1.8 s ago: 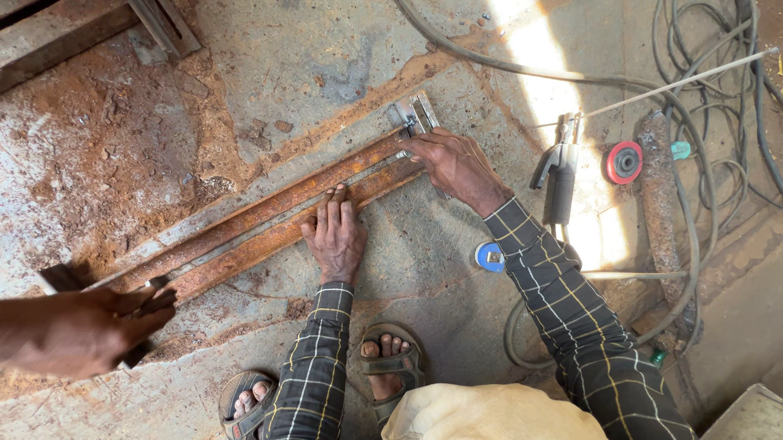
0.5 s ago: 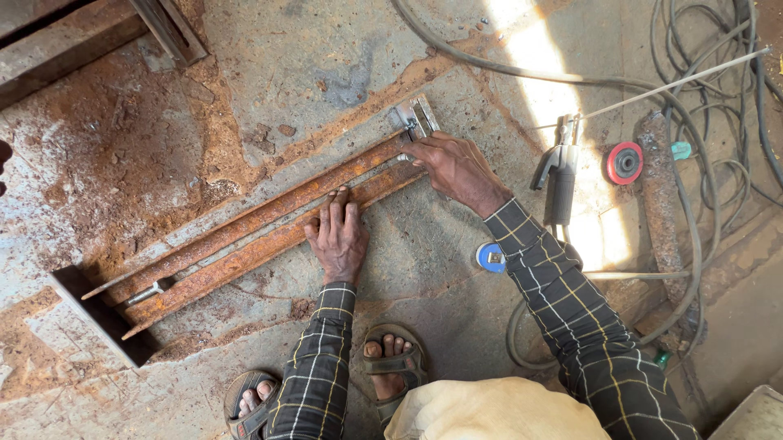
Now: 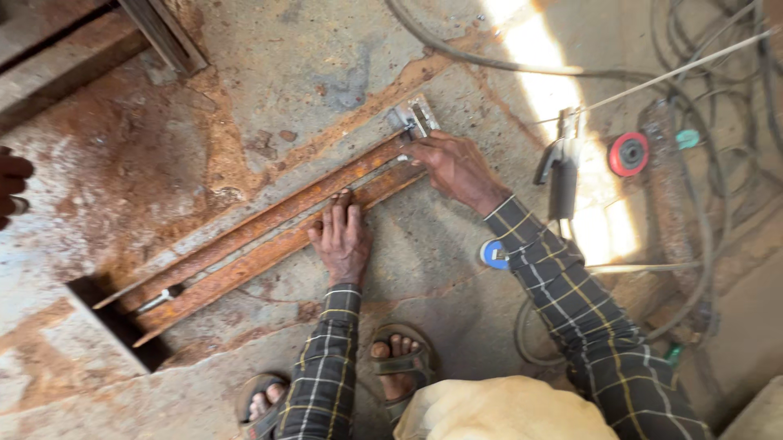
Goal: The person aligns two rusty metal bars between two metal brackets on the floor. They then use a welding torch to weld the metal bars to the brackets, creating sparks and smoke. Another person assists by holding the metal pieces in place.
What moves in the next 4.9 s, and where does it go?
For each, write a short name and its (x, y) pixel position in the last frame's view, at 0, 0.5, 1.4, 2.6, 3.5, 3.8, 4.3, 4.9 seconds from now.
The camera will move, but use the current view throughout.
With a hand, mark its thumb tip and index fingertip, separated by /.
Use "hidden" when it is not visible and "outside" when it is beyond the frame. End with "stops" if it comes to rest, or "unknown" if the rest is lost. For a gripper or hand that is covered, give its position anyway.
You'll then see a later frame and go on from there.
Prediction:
black welding electrode holder with rod: (563, 164) (563, 164) (563, 164) (565, 172) (636, 385) (495, 382) (485, 373) (479, 365)
left hand: (351, 216)/(353, 205) (349, 213)/(352, 203) (352, 209)/(353, 202) (350, 207)/(353, 196) (351, 208)/(352, 194) (351, 207)/(351, 187) stops
right hand: (429, 163)/(401, 147) (429, 162)/(404, 146) (433, 164)/(405, 142) (561, 200)/(578, 195) (574, 370)/(630, 342) (513, 351)/(561, 330) (497, 348)/(540, 327) (496, 351)/(535, 331)

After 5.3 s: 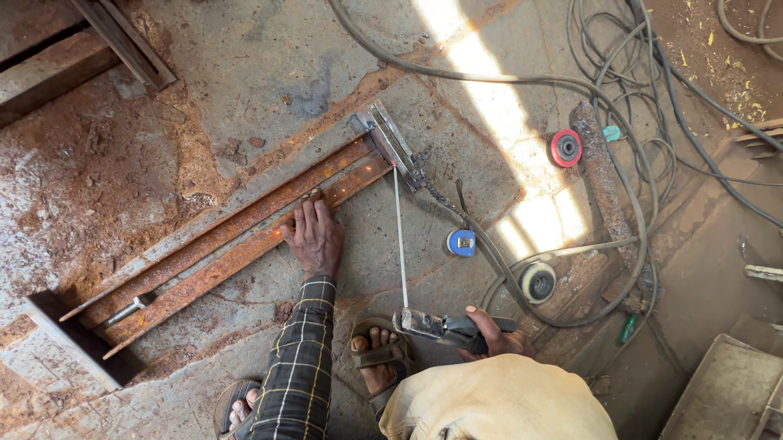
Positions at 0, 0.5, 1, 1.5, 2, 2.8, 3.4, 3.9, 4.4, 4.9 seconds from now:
black welding electrode holder with rod: (453, 330) (465, 330) (458, 324) (459, 324) (459, 324) (460, 332) (460, 328) (459, 328) (750, 377) outside
right hand: (469, 325)/(497, 297) (470, 325)/(496, 298) (459, 329)/(483, 305) (454, 324)/(475, 301) (456, 329)/(478, 307) (457, 334)/(482, 311) (455, 337)/(478, 310) (481, 345)/(504, 321) (550, 314)/(570, 291) (695, 212)/(674, 212)

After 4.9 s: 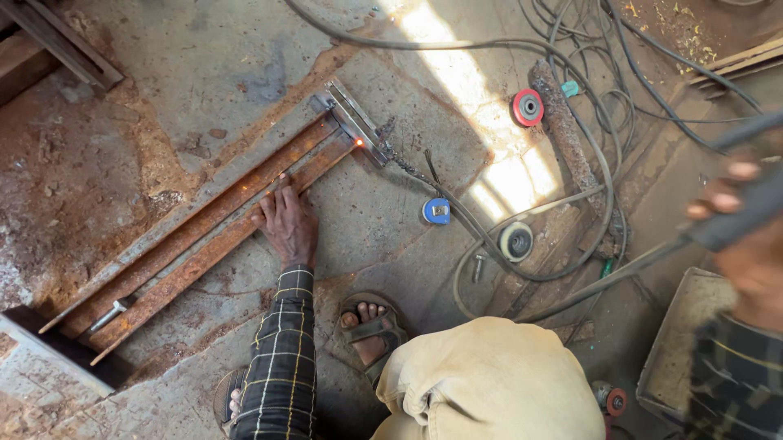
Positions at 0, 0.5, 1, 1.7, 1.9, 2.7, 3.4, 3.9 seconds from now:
black welding electrode holder with rod: (761, 196) (428, 97) (396, 37) (378, 33) (378, 32) (386, 11) (290, 325) (258, 381)
slotted steel angle bracket: (61, 351) (61, 351) (61, 351) (61, 351) (61, 351) (89, 338) (101, 348) (88, 357)
left hand: (305, 195)/(286, 178) (298, 202)/(283, 176) (253, 229)/(235, 218) outside (93, 423)/(50, 421) (153, 317)/(85, 326) (135, 376)/(98, 382) (120, 388)/(84, 386)
right hand: (663, 160)/(645, 162) (420, 99)/(418, 106) (390, 53)/(397, 50) (370, 55)/(379, 48) (382, 47)/(406, 23) (380, 25)/(402, 6) (272, 358)/(277, 297) (244, 416)/(253, 345)

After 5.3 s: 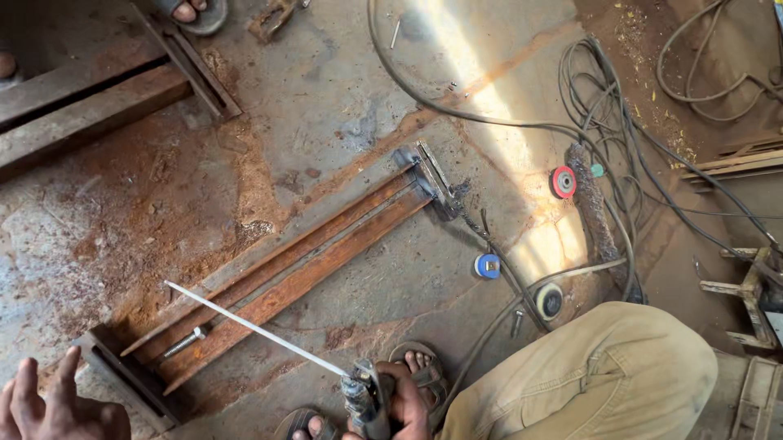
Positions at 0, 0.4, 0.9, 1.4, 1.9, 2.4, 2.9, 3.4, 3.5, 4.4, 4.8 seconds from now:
black welding electrode holder with rod: (369, 413) (375, 408) (350, 414) (348, 410) (351, 426) (360, 409) (356, 415) (355, 404) (360, 410) (363, 394) (360, 403)
slotted steel angle bracket: (128, 379) (121, 383) (117, 397) (114, 398) (124, 393) (125, 406) (123, 410) outside outside outside outside
left hand: (85, 402)/(69, 367) (134, 425)/(97, 416) (176, 433)/(150, 432) (176, 432)/(152, 430) (191, 422)/(147, 433) (187, 439)/outside outside outside outside outside outside
right hand: (346, 429)/(371, 369) outside/(365, 374) outside/(340, 389) outside/(338, 381) outside/(348, 390) outside/(350, 390) outside/(345, 396) (337, 435)/(344, 381) (338, 434)/(346, 378) (348, 426)/(357, 372) (342, 432)/(350, 384)

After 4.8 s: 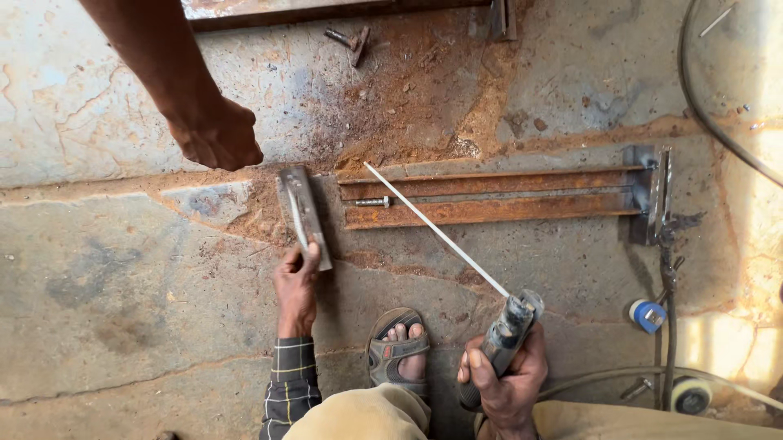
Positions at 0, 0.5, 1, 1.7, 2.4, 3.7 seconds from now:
black welding electrode holder with rod: (503, 343) (497, 340) (496, 338) (507, 357) (493, 367) (467, 340)
slotted steel angle bracket: (305, 220) (327, 214) (333, 214) (359, 211) (342, 229) (351, 207)
left hand: (317, 250)/(317, 242) (336, 263)/(325, 240) (337, 262)/(328, 236) (353, 258)/(351, 246) (341, 277)/(339, 254) (346, 252)/(344, 226)
right hand: (476, 349)/(502, 323) (472, 348)/(495, 324) (471, 344)/(495, 319) (474, 360)/(505, 334) (466, 383)/(499, 347) (437, 354)/(469, 322)

